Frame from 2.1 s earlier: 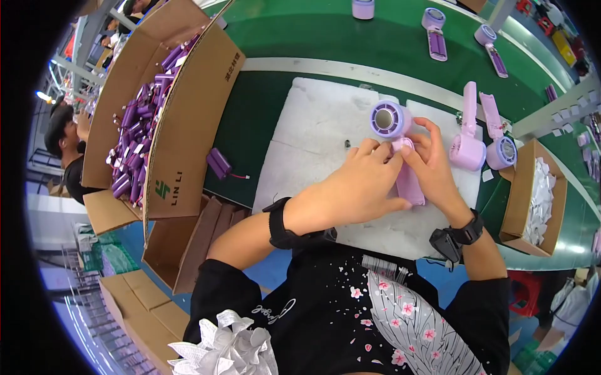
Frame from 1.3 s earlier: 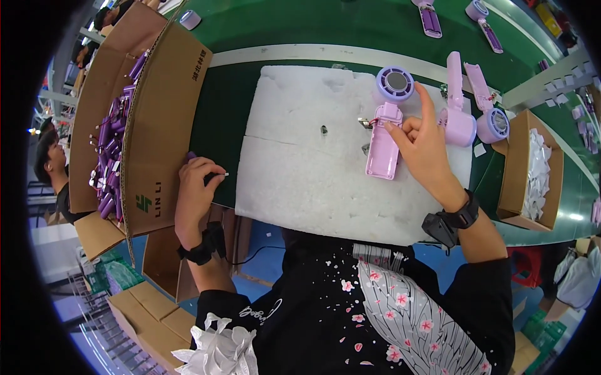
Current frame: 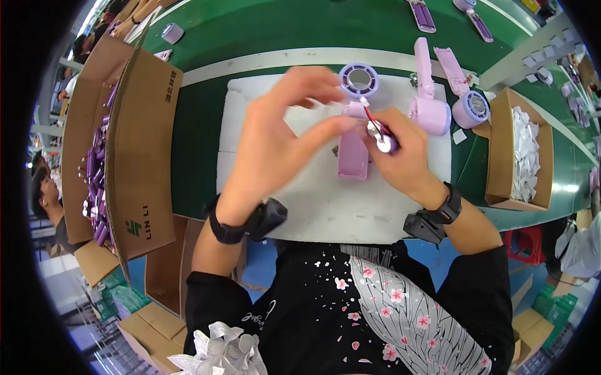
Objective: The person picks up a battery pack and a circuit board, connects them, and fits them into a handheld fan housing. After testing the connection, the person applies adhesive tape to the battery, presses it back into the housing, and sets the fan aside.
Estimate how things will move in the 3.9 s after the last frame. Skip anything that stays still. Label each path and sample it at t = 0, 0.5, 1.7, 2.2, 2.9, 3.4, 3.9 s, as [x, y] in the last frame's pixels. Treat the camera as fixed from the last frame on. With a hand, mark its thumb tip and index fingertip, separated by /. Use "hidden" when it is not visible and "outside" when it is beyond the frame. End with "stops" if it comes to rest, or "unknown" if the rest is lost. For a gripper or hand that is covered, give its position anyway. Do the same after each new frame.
small green circuit board: [335, 132] [336, 137] [349, 133] [341, 130] [338, 131] [343, 126] [353, 121]
left hand: [344, 124]/[345, 97] [338, 145]/[340, 131] [339, 149]/[352, 137] [346, 148]/[349, 134] [342, 144]/[351, 130] [338, 142]/[349, 118] [339, 135]/[356, 112]
right hand: [361, 141]/[367, 119] [363, 140]/[368, 127] [362, 153]/[373, 136] [365, 139]/[372, 134] [367, 138]/[367, 133] [364, 140]/[366, 138] [365, 139]/[365, 124]

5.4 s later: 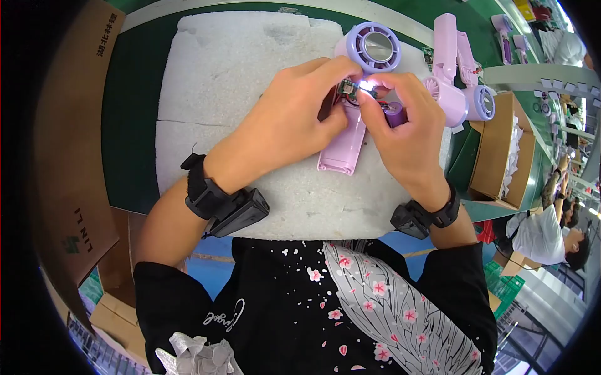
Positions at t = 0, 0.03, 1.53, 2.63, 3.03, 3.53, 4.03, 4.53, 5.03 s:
pink handheld fan housing: [355, 98] [354, 98] [356, 97] [349, 94] [346, 90] [350, 91] stops
purple battery pack: [394, 114] [394, 114] [394, 115] [374, 126] [370, 124] [380, 126] [382, 124] stops
small green circuit board: [357, 90] [356, 90] [352, 104] [348, 93] [344, 92] [347, 91] [350, 87] stops
left hand: [338, 108]/[352, 78] [339, 109]/[355, 80] [325, 99]/[362, 88] [332, 105]/[359, 90] [325, 102]/[358, 90] [332, 99]/[360, 85] [332, 97]/[363, 84] stops
right hand: [357, 97]/[369, 79] [358, 98]/[370, 80] [359, 115]/[381, 103] [380, 142]/[391, 118] [382, 135]/[387, 116] [392, 122]/[390, 110] [395, 118]/[392, 107] [395, 118]/[394, 110] [397, 122]/[397, 112]

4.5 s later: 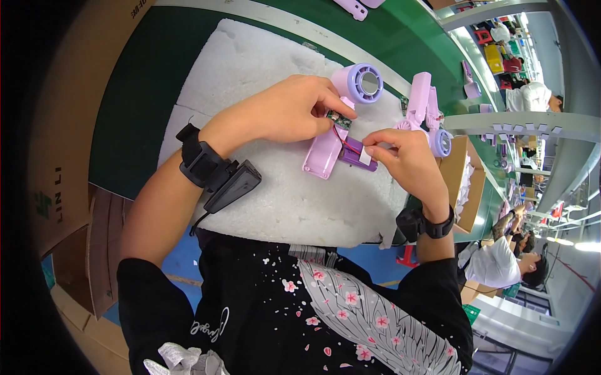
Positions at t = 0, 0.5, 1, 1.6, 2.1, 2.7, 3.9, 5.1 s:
pink handheld fan housing: [340, 122] [341, 122] [342, 122] [340, 120] [338, 111] [337, 109] [338, 108] [344, 106]
purple battery pack: [359, 155] [360, 155] [362, 155] [362, 155] [359, 145] [364, 163] [333, 147] [337, 138]
small green circuit board: [339, 120] [341, 119] [343, 120] [340, 118] [338, 110] [335, 110] [343, 114] [342, 106]
left hand: [323, 123]/[349, 118] [326, 124]/[351, 118] [327, 125]/[352, 119] [325, 122]/[349, 115] [324, 115]/[347, 107] [331, 119]/[344, 103] [328, 113]/[351, 105] [337, 130]/[357, 102]
right hand: [370, 149]/[369, 143] [370, 153]/[371, 145] [372, 154]/[373, 146] [378, 153]/[380, 146] [355, 160]/[355, 122] [369, 202]/[352, 126] [330, 172]/[344, 146] [330, 173]/[358, 162]

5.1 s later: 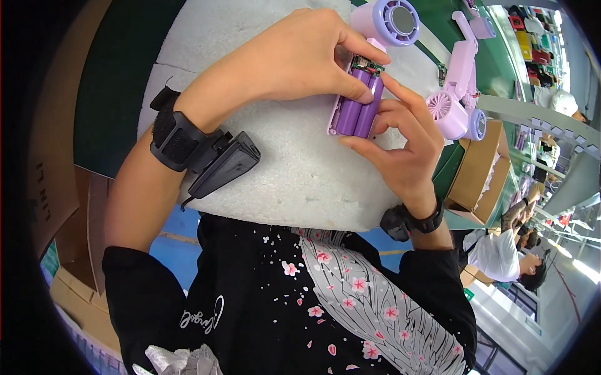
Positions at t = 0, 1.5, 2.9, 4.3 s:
pink handheld fan housing: [370, 66] [359, 65] outside hidden
purple battery pack: [358, 103] [343, 103] outside hidden
pink handheld fan housing: hidden hidden outside [383, 75]
left hand: [359, 94]/[386, 64] [353, 101]/[369, 62] [329, 54]/[343, 32] [393, 68]/[388, 45]
right hand: [345, 142]/[379, 133] [345, 144]/[357, 101] [388, 23]/[408, 8] [384, 109]/[394, 76]

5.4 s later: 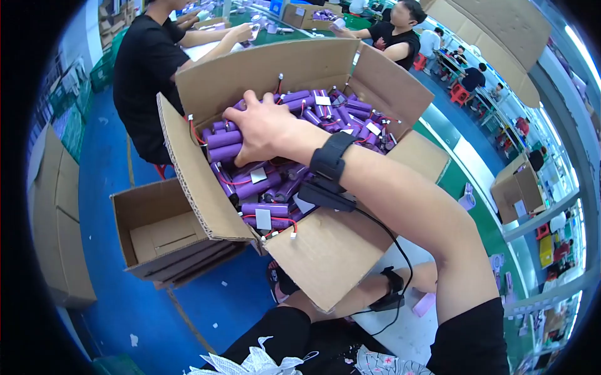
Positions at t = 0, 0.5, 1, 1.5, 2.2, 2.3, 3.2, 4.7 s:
pink handheld fan housing: [427, 298] [424, 298] [421, 297] [425, 296] [434, 300] [434, 298] [437, 292] [443, 293]
handful of purple battery packs: [235, 136] [222, 135] [228, 139] [233, 137] [226, 142] [226, 139] [472, 114] hidden
left hand: [430, 289]/[437, 286] [426, 293]/[433, 287] [440, 288]/[447, 281] [428, 288]/[433, 283] [436, 292]/[442, 285] [437, 291]/[442, 285] [437, 291]/[443, 286] [445, 291]/[446, 285]
right hand: [243, 165]/[228, 114] [234, 162]/[219, 122] [245, 159]/[230, 129] [252, 152]/[227, 119] [240, 173]/[223, 137] [238, 167]/[220, 133] [482, 159]/[453, 85] [312, 172]/[278, 124]

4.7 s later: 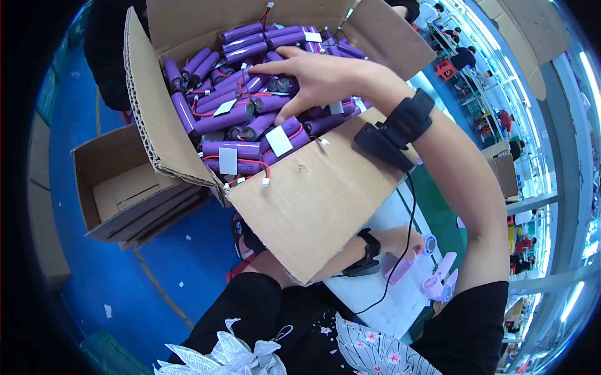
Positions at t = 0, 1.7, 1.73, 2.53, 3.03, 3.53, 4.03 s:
pink handheld fan housing: [411, 260] [395, 258] [393, 258] [383, 241] [394, 243] [399, 254] [398, 255]
handful of purple battery packs: [286, 86] [422, 212] [406, 207] [347, 185] stops
purple battery pack: hidden hidden hidden [437, 246] [395, 257] [395, 265] [396, 266]
left hand: [413, 259]/[413, 252] [396, 256]/[401, 252] [392, 255]/[398, 251] [377, 249]/[390, 237] [379, 248]/[388, 239] [383, 253]/[391, 248] [381, 252]/[388, 249]
right hand: [286, 118]/[254, 64] [412, 227]/[412, 193] [394, 220]/[395, 187] [429, 249]/[441, 230] [390, 256]/[402, 248] [389, 260]/[401, 252] [387, 264]/[404, 252]

